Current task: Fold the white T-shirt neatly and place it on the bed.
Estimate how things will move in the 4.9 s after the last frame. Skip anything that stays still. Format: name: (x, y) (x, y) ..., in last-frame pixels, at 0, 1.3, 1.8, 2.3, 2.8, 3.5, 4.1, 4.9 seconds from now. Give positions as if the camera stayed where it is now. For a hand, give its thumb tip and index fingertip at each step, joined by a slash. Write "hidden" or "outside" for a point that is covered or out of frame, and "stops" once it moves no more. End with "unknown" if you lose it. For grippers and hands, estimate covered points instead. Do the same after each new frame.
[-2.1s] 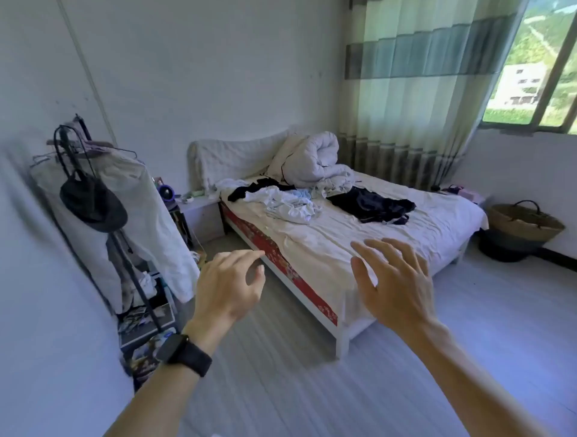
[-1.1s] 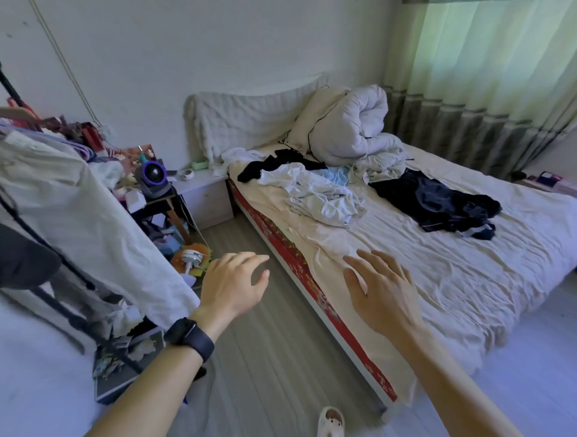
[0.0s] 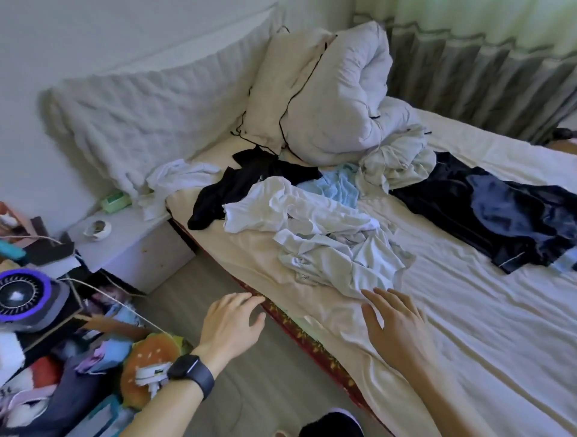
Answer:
white T-shirt with ACHOCK print: (343, 257) (341, 228) (342, 96) (346, 66) (333, 88) (299, 142) (284, 160) (295, 202)
left hand: (263, 310)/(263, 293) (332, 223)/(339, 215) (357, 60)/(367, 45) outside (299, 9)/(298, 2) (272, 87)/(270, 84) (226, 89)/(227, 88) (275, 105)/(267, 109)
right hand: (366, 305)/(363, 290) (377, 228)/(373, 227) (388, 8)/(383, 14) outside (433, 15)/(429, 22) (408, 119)/(408, 108) (416, 150)/(412, 161) (403, 146)/(405, 154)

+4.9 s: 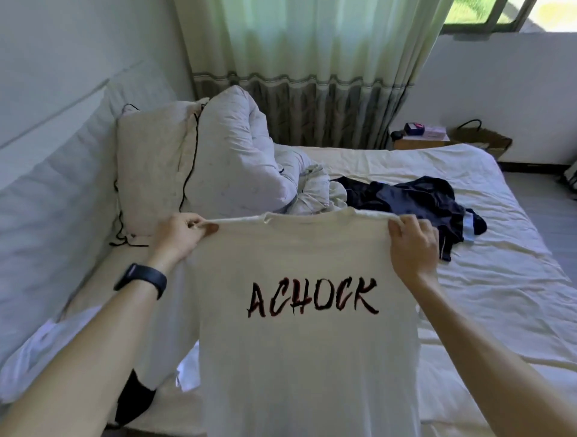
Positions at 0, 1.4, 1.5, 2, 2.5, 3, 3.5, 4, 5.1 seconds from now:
white T-shirt with ACHOCK print: (308, 333) (307, 310) (305, 313) (323, 309) (345, 313) (354, 314) (356, 307) (358, 313) (301, 315)
left hand: (219, 224)/(211, 233) (320, 288)/(320, 275) (323, 285)/(322, 275) (363, 300)/(361, 283) (396, 285)/(393, 282) (413, 288)/(410, 285) (415, 282)/(413, 282) (416, 280)/(413, 282) (334, 274)/(327, 274)
right hand: (396, 222)/(395, 226) (367, 291)/(387, 287) (372, 306)/(395, 296) (405, 277)/(404, 287) (389, 307)/(390, 310) (408, 312)/(409, 317) (411, 321)/(411, 324) (415, 318)/(412, 324) (358, 316)/(357, 318)

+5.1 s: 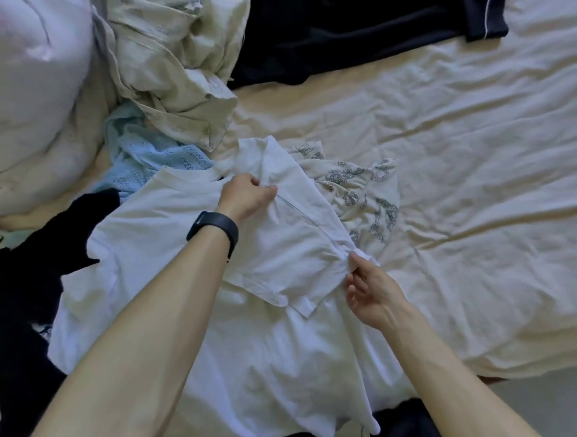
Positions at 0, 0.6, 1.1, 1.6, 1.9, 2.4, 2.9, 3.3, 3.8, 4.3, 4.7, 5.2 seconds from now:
white T-shirt with ACHOCK print: (239, 315) (280, 290) (280, 298) (250, 303) (251, 299) (266, 291) (258, 293) (263, 305) (247, 313) (222, 330) (174, 351) (191, 340)
left hand: (276, 185)/(264, 188) (332, 147)/(327, 148) (313, 160)/(296, 159) (313, 211)/(297, 185) (322, 229)/(304, 196) (321, 131)/(315, 138) (322, 230)/(300, 196) (330, 252)/(291, 217) (127, 342)/(88, 346) (87, 341)/(80, 338) (70, 351)/(53, 335) (82, 346)/(78, 337)
right hand: (344, 253)/(344, 256) (363, 231)/(361, 233) (328, 255)/(334, 252) (350, 233)/(354, 250) (308, 196)/(313, 166) (353, 265)/(362, 238) (331, 213)/(334, 184) (295, 195)/(297, 163) (208, 310)/(202, 273) (169, 302)/(176, 275) (60, 313)/(61, 302) (66, 299)/(53, 286)

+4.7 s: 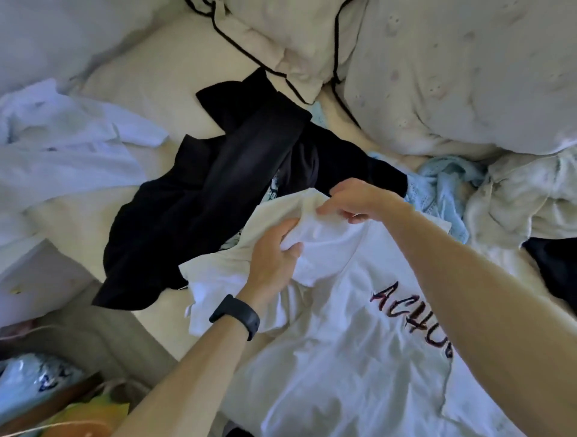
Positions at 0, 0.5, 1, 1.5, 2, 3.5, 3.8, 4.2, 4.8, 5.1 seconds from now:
white T-shirt with ACHOCK print: (370, 347) (370, 349) (406, 376) (397, 377) (383, 365) (378, 363) (381, 402) outside outside outside
left hand: (299, 242)/(300, 217) (277, 233)/(278, 222) (368, 362)/(395, 353) (315, 299)/(325, 279) (314, 295)/(308, 293) (244, 408)/(234, 388) outside/(217, 428) outside outside outside
right hand: (320, 214)/(330, 210) (320, 205)/(314, 181) (441, 327)/(424, 309) (395, 234)/(401, 246) (383, 207)/(383, 211) outside outside outside outside outside

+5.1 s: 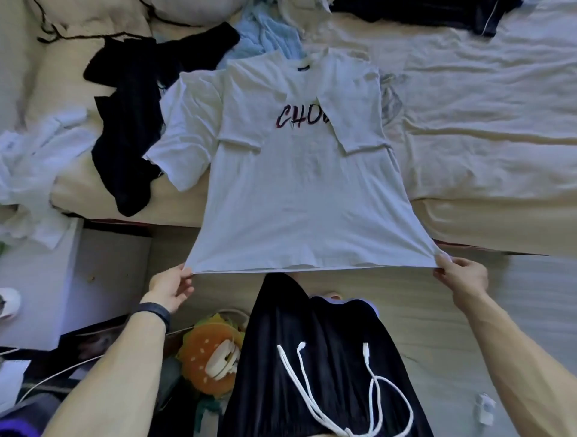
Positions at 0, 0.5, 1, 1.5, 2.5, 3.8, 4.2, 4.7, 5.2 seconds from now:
white T-shirt with ACHOCK print: (305, 171) (311, 179) (319, 192) (308, 125) (307, 110) (304, 115) (309, 113) (328, 81) (299, 93)
left hand: (191, 274)/(191, 266) (173, 268)/(189, 259) (191, 291)/(196, 281) (181, 137)/(181, 146) (211, 69)/(212, 81) (304, 146)/(293, 134) (388, 161)/(393, 151) (371, 98)/(370, 94) (345, 85)/(343, 81)
right hand: (437, 256)/(438, 262) (460, 257)/(460, 267) (461, 273)/(467, 263) (455, 139)/(456, 138) (392, 55)/(390, 68) (412, 149)/(421, 137) (421, 159)/(428, 147) (399, 74)/(391, 99) (363, 70)/(366, 67)

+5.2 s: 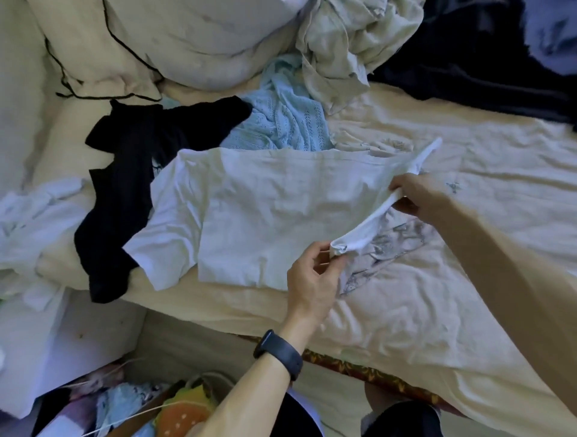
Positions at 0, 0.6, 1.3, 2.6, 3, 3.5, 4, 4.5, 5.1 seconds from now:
white T-shirt with ACHOCK print: (298, 216) (255, 213) (258, 212) (257, 214) (257, 214) (256, 213) (253, 216) (249, 256) (251, 319)
left hand: (347, 251)/(344, 247) (207, 283)/(203, 286) (204, 276)/(203, 272) (254, 200)/(260, 177) (243, 193)/(245, 167) (212, 273)/(203, 277) (211, 273)/(205, 275) (189, 307)/(183, 296) (198, 390)/(202, 364)
right hand: (392, 190)/(396, 187) (209, 202)/(223, 194) (216, 193)/(225, 190) (279, 187)/(296, 169) (283, 242)/(303, 218) (295, 272)/(307, 278) (294, 277)/(302, 291) (309, 314)/(313, 324) (312, 407)/(315, 376)

